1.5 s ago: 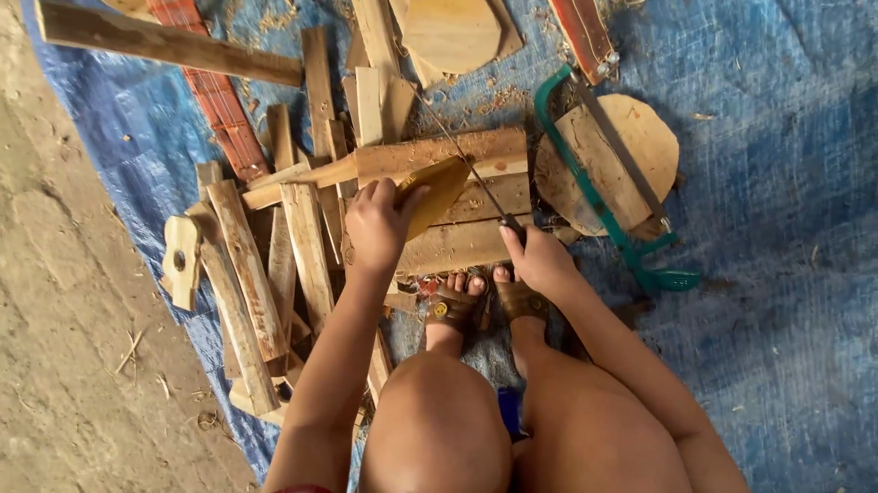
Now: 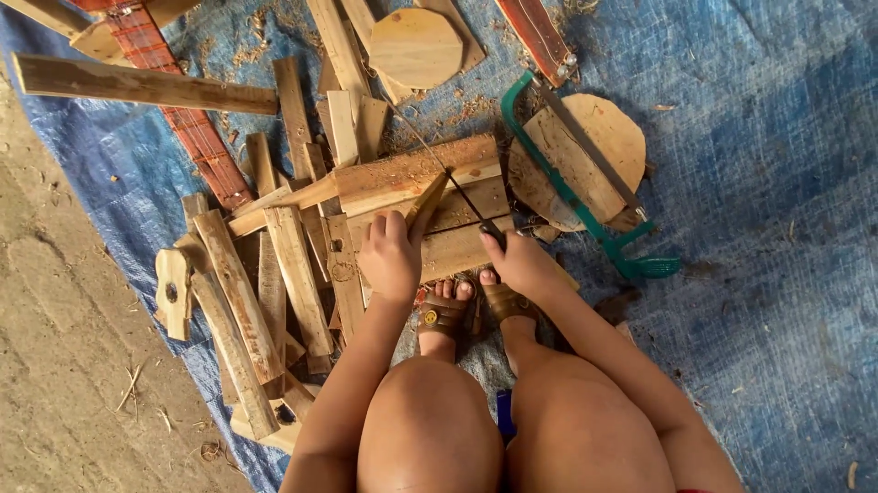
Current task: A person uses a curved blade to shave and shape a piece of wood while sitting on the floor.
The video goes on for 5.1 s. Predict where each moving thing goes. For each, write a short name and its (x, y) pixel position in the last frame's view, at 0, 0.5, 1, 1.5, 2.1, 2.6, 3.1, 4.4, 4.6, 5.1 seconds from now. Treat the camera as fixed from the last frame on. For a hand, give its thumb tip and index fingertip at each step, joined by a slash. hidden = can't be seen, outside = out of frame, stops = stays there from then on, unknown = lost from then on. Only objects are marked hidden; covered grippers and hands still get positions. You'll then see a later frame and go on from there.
curved machete blade: (447, 171) (561, 93) (461, 166) (511, 113) (470, 169) (479, 120) (453, 165) (454, 161) (453, 158) (448, 152)
flat rounded wood piece: (423, 208) (429, 210) (430, 214) (437, 207) (430, 207) (418, 194) (412, 189) (416, 195) stops
left hand: (425, 212)/(401, 231) (426, 217)/(398, 232) (433, 222)/(407, 235) (437, 220)/(412, 234) (430, 220)/(416, 233) (420, 209)/(392, 222) (414, 195)/(387, 202) (415, 203)/(385, 211) (421, 204)/(388, 222) (426, 199)/(397, 218)
right hand: (486, 238)/(504, 258) (568, 193)/(549, 234) (499, 227)/(504, 264) (540, 212)/(535, 243) (509, 240)/(514, 280) (521, 222)/(523, 266) (491, 229)/(497, 261) (497, 233)/(505, 261) (503, 232)/(515, 256) (492, 227)/(513, 239)

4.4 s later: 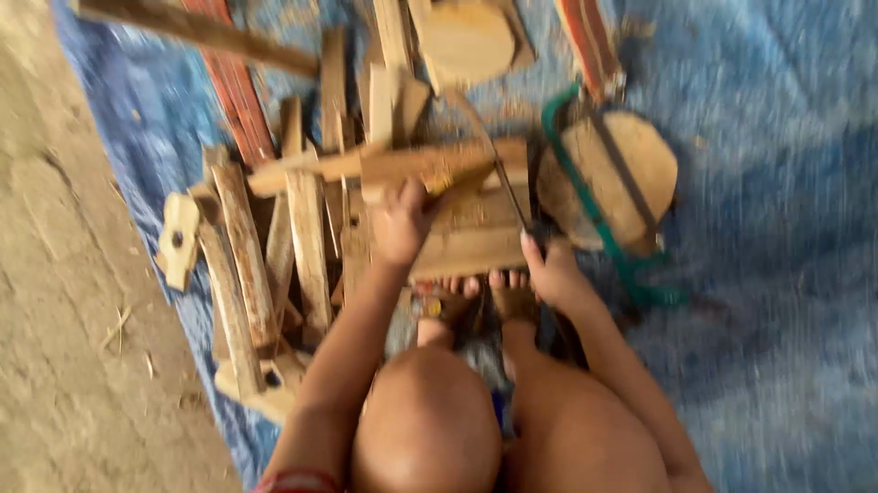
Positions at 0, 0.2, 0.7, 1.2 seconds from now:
left hand: (449, 194)/(420, 198) (457, 197)/(423, 210) (464, 192)/(433, 208) (477, 200)/(451, 207)
right hand: (528, 236)/(530, 265) (533, 236)/(540, 261) (521, 230)/(538, 244) (522, 226)/(518, 256)

